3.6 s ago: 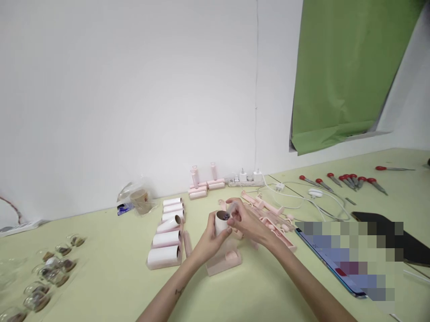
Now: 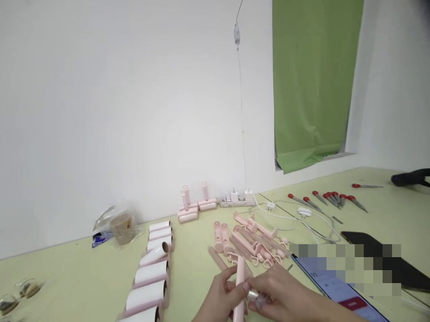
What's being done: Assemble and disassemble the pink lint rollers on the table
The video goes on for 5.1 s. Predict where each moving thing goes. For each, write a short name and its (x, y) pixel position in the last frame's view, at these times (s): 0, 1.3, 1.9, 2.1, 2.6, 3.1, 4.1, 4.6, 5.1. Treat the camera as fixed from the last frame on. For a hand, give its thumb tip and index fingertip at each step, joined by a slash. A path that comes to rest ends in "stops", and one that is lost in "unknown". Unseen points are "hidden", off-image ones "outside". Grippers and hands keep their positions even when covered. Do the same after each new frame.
white lint roll: (188, 217) (188, 217) (188, 217) (188, 217) (188, 217) (188, 217) (208, 261) outside outside
pink roller frame: (240, 284) (237, 247) (237, 247) (237, 247) (237, 249) hidden hidden hidden hidden
pink roller frame: (188, 212) (188, 212) (188, 212) (188, 212) (188, 212) (183, 214) (205, 262) outside outside
clear roller handle with pink loop: (255, 297) (217, 298) (236, 298) (283, 267) hidden hidden hidden hidden hidden
clear roller handle with pink loop: hidden hidden hidden hidden hidden (192, 199) (226, 239) outside outside
clear-handled screwdriver: hidden (229, 287) (242, 280) hidden hidden hidden hidden hidden outside
left hand: (249, 279)/(244, 273) (229, 287)/(227, 294) (232, 306)/(229, 310) (209, 271)/(205, 271) (233, 225)/(229, 224) (226, 234)/(225, 228) (207, 291)/(188, 253) (203, 283)/(206, 280) (220, 307)/(214, 293)
right hand: (250, 299)/(248, 305) outside (236, 270)/(247, 290) (265, 234)/(273, 255) (250, 204)/(253, 215) (187, 204)/(189, 201) (219, 240)/(223, 244) (252, 276)/(237, 268) outside

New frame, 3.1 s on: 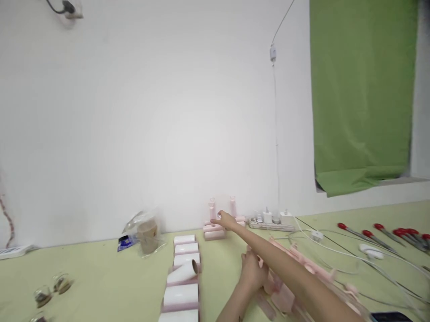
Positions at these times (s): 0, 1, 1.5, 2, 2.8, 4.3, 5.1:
white lint roll: (214, 235) (257, 293) outside outside outside outside (238, 314)
pink roller frame: (214, 229) (265, 294) outside outside outside outside outside
clear roller handle with pink loop: (220, 213) (277, 265) outside outside outside hidden hidden
left hand: (267, 262)/(264, 254) outside/(223, 277) outside/(254, 321) outside outside outside (253, 315)/(237, 298)
right hand: (216, 218)/(216, 215) (273, 268)/(277, 275) outside/(306, 313) outside outside outside outside

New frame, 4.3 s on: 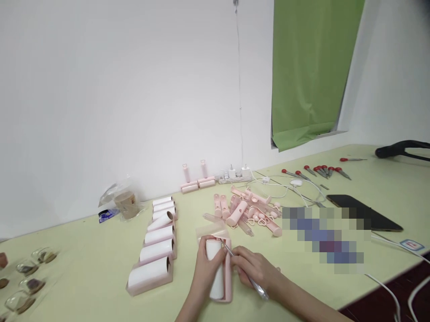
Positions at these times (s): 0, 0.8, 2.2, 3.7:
white lint roll: (216, 270) (200, 235) (207, 207) (202, 203)
pink roller frame: (228, 271) (236, 266) stops
clear-handled screwdriver: (249, 277) (253, 253) hidden hidden
left hand: (223, 248)/(217, 242) (208, 233)/(199, 227) (211, 200)/(199, 190) (202, 193)/(194, 187)
right hand: (241, 266)/(230, 268) (242, 243)/(239, 251) (207, 234)/(206, 206) (207, 223)/(208, 225)

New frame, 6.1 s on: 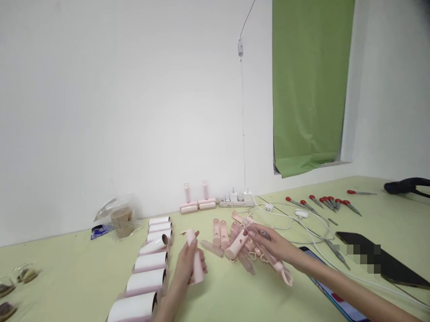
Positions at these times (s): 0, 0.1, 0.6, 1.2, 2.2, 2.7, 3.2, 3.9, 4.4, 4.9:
white lint roll: (208, 207) (208, 207) (208, 207) (208, 207) (208, 207) (208, 207) (208, 207) (208, 207) (203, 205) (219, 253)
pink roller frame: (196, 258) (207, 259) (210, 260) (215, 258) (225, 285) (225, 285) (224, 282) (230, 259) hidden hidden
pink roller frame: (207, 202) (207, 202) (207, 202) (207, 202) (207, 202) (207, 202) (207, 202) (207, 202) (202, 200) (213, 248)
clear roller handle with pink loop: (275, 263) (270, 264) (232, 285) (215, 321) hidden hidden hidden hidden hidden hidden
clear roller handle with pink loop: (206, 190) (206, 190) (206, 190) (206, 190) (206, 190) (206, 190) (206, 190) (206, 190) (203, 188) (226, 254)
clear-handled screwdriver: (262, 233) (258, 234) (248, 252) (233, 278) hidden hidden (261, 216) hidden hidden hidden
left hand: (198, 239)/(197, 233) (209, 246)/(204, 239) (205, 248)/(211, 249) (218, 266)/(224, 284) (247, 308)/(254, 306) unknown
right hand: (248, 235)/(244, 242) (246, 235)/(243, 239) (229, 270)/(212, 254) (220, 266)/(209, 256) (247, 319)/outside unknown

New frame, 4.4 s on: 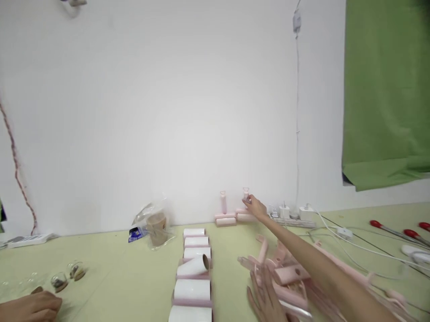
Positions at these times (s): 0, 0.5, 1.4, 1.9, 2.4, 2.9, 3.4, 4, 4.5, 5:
white lint roll: (246, 217) (308, 316) outside outside outside outside outside outside outside (299, 309)
pink roller frame: (245, 211) (302, 309) outside outside outside outside outside hidden hidden hidden
clear roller handle with pink loop: (246, 198) outside hidden hidden hidden hidden hidden hidden hidden hidden
clear-handled screwdriver: hidden hidden hidden outside outside outside outside outside outside (316, 277)
right hand: (244, 200)/(246, 199) (296, 305)/(310, 311) outside outside outside outside outside outside outside (290, 273)/(282, 263)

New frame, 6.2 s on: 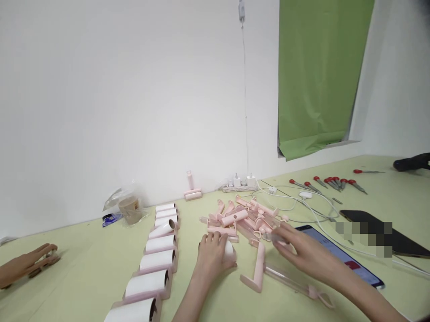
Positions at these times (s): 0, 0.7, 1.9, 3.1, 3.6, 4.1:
white lint roll: (226, 253) (194, 235) (191, 224) stops
translucent roller cover: (227, 267) (199, 241) (191, 230) stops
pink roller frame: (259, 267) (261, 272) (231, 266) hidden hidden (250, 247)
clear roller handle with pink loop: (292, 283) (278, 281) (249, 281) hidden hidden (271, 256)
clear-handled screwdriver: (277, 238) (291, 292) (266, 294) hidden hidden (288, 272)
left hand: (234, 261)/(229, 236) (191, 232)/(193, 227) (240, 274)/(243, 271) unknown
right hand: (277, 243)/(272, 243) (301, 289)/(290, 285) (251, 289)/(259, 290) unknown

